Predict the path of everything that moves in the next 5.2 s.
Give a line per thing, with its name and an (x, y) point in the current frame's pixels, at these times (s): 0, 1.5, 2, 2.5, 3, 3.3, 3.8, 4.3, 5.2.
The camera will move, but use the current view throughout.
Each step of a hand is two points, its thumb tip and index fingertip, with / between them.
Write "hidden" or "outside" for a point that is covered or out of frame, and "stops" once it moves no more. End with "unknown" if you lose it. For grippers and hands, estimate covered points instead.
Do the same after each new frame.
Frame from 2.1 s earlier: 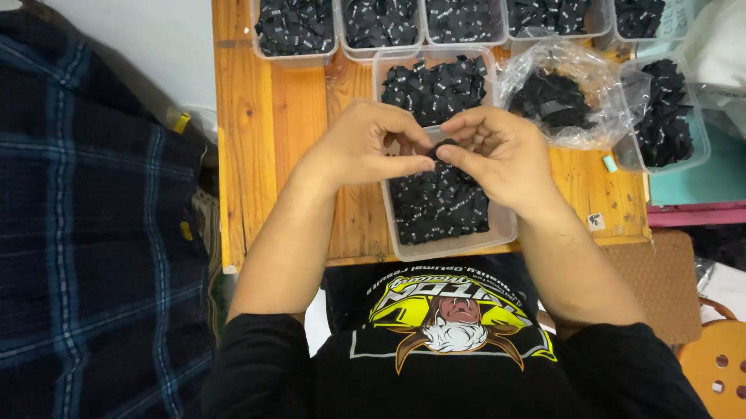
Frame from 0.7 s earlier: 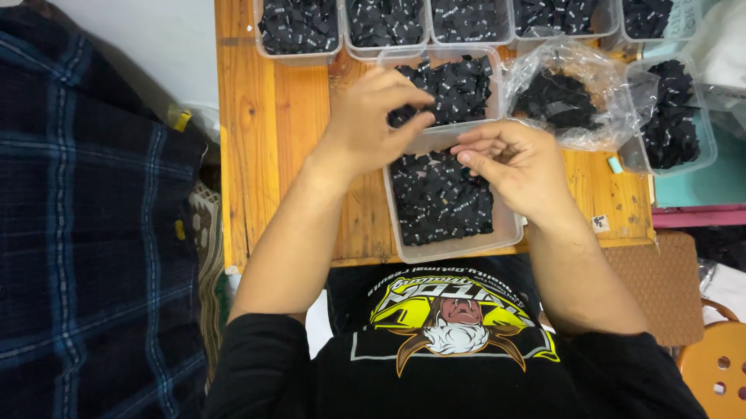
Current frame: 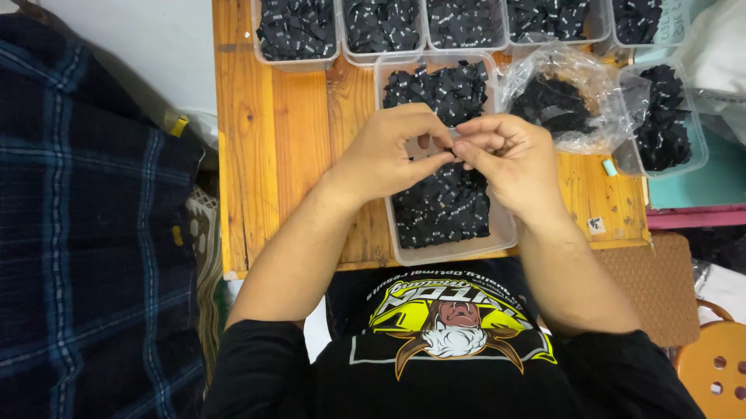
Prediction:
small black fabric label: hidden hidden (439, 155) (431, 127) hidden hidden hidden hidden hidden
left hand: (453, 157)/(452, 150) (426, 116)/(427, 106) (437, 162)/(447, 151) (437, 133)/(435, 129) (431, 133)/(440, 133) (439, 146)/(447, 139) (442, 143)/(446, 137) (426, 106)/(439, 101) (440, 155)/(446, 151)
right hand: (455, 145)/(460, 127) (444, 205)/(447, 190) (445, 166)/(446, 158) (440, 190)/(442, 163) (435, 173)/(437, 163) (457, 151)/(461, 128) (453, 139)/(463, 117) (444, 198)/(448, 164) (446, 166)/(452, 162)

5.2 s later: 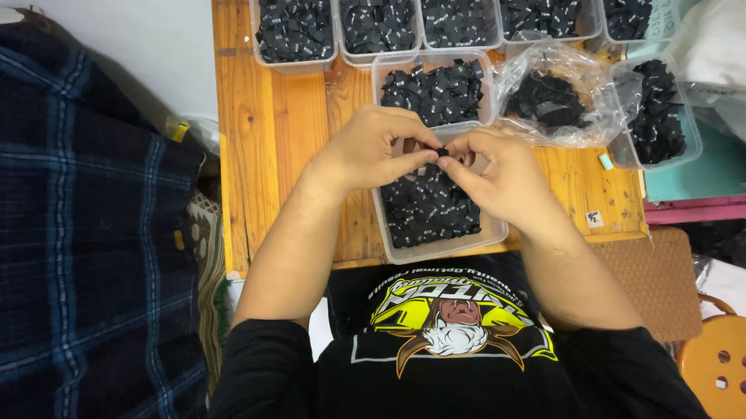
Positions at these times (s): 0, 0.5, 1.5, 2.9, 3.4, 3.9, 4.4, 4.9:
small black fabric label: (442, 151) (451, 138) (450, 136) (432, 132) hidden hidden hidden hidden
left hand: (436, 152)/(442, 148) (440, 153)/(450, 136) (437, 133)/(435, 110) (432, 131)/(441, 129) (440, 150)/(442, 145) (433, 127)/(429, 121) (426, 122)/(433, 109) (434, 163)/(445, 146)
right hand: (442, 163)/(448, 159) (449, 149)/(456, 148) (450, 147)/(458, 150) (451, 173)/(456, 172) (453, 150)/(452, 144) (448, 152)/(451, 136) (447, 196)/(458, 175) (450, 159)/(452, 152)

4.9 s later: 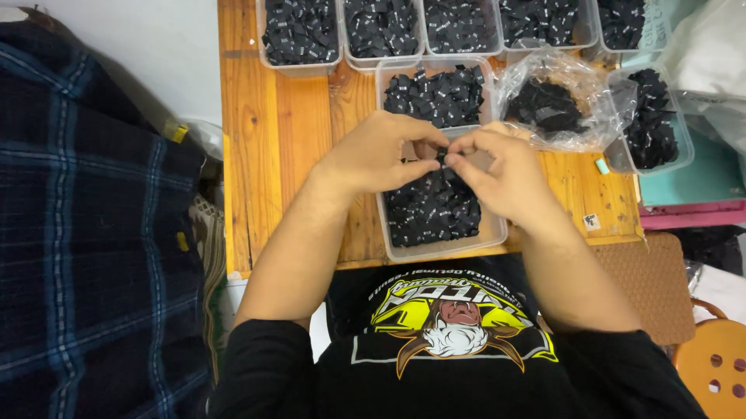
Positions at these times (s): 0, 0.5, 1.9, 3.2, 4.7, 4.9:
left hand: (436, 165)/(447, 148) (443, 160)/(451, 144) (438, 123)/(433, 120) (427, 156)/(438, 152) (426, 104)/(431, 72) (423, 113)/(431, 97)
right hand: (451, 163)/(452, 155) (445, 172)/(446, 151) (447, 155)/(448, 137) (433, 177)/(436, 171) (434, 181)/(436, 168) (425, 195)/(427, 165)

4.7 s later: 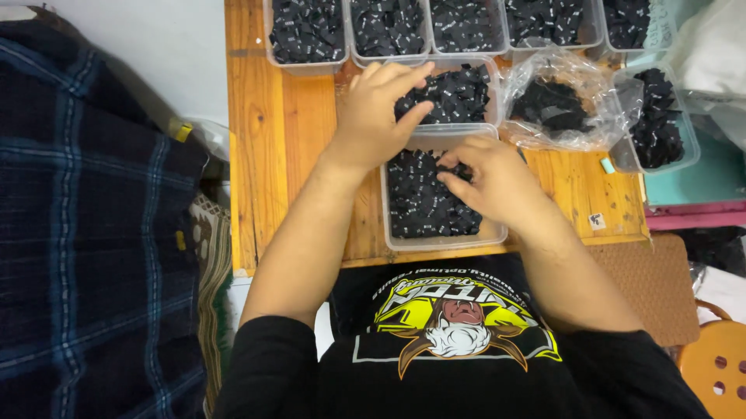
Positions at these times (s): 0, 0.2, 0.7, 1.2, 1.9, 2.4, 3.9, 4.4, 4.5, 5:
small black fabric label: hidden hidden hidden hidden hidden hidden hidden (447, 152) (451, 146) (452, 134)
left hand: (432, 102)/(436, 70) (429, 111)/(437, 95) (436, 109)/(445, 99) (441, 105)/(450, 96) (434, 109)/(441, 102) (433, 108)/(441, 103) (442, 128)/(444, 127) (446, 158)/(450, 156) (448, 153)/(449, 152) (453, 136)/(454, 139)
right hand: (439, 179)/(441, 166) (431, 192)/(433, 162) (600, 271)/(470, 312) (477, 230)/(458, 240) (481, 265)/(512, 256) (647, 417)/(620, 384) (436, 172)/(429, 159) (447, 160)/(455, 138) (450, 156)/(455, 141) (448, 147)/(452, 141)

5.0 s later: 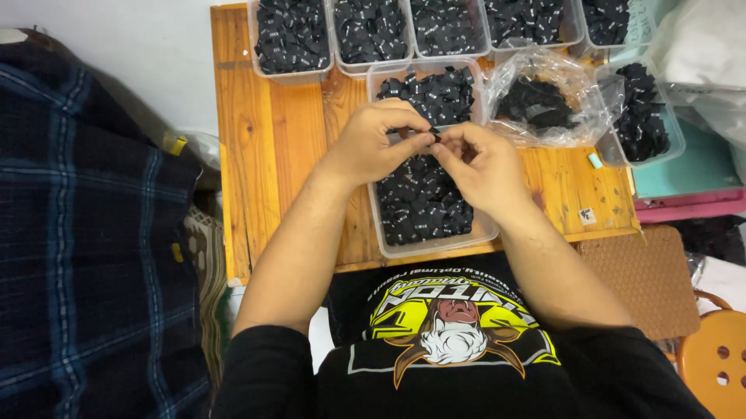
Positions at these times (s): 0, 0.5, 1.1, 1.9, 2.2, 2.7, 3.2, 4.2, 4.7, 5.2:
left hand: (434, 137)/(435, 139) (434, 143)/(432, 143) (434, 142)/(430, 142) (416, 137)/(428, 128) (428, 159)/(428, 147) (430, 150)/(425, 146) (433, 149)/(426, 143) (412, 101)/(409, 83) (434, 135)/(429, 135) (418, 124)/(414, 129)
right hand: (432, 147)/(436, 141) (438, 145)/(446, 133) (439, 145)/(443, 131) (416, 175)/(413, 164) (436, 156)/(440, 133) (438, 157)/(443, 131) (438, 150)/(440, 142) (437, 155)/(435, 156) (437, 149)/(438, 146) (430, 177)/(420, 160)

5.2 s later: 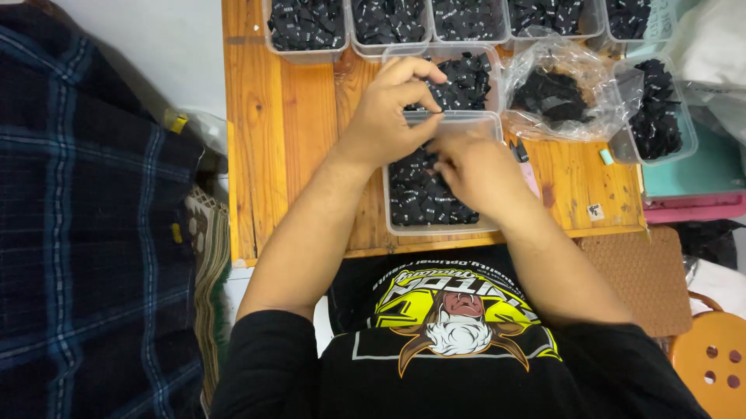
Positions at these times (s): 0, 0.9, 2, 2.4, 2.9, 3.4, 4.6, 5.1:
left hand: (437, 110)/(433, 115) (449, 130)/(451, 128) (430, 96)/(444, 82) (438, 105)/(451, 103) (451, 137)/(454, 127) (452, 139)/(457, 123) (449, 135)/(447, 130) (435, 100)/(440, 99)
right hand: (442, 167)/(432, 149) (447, 143)/(462, 129) (446, 174)/(448, 176) (440, 154)/(440, 151) (459, 135)/(458, 121) (459, 131)/(461, 115) (461, 130)/(464, 122) (438, 158)/(440, 147)

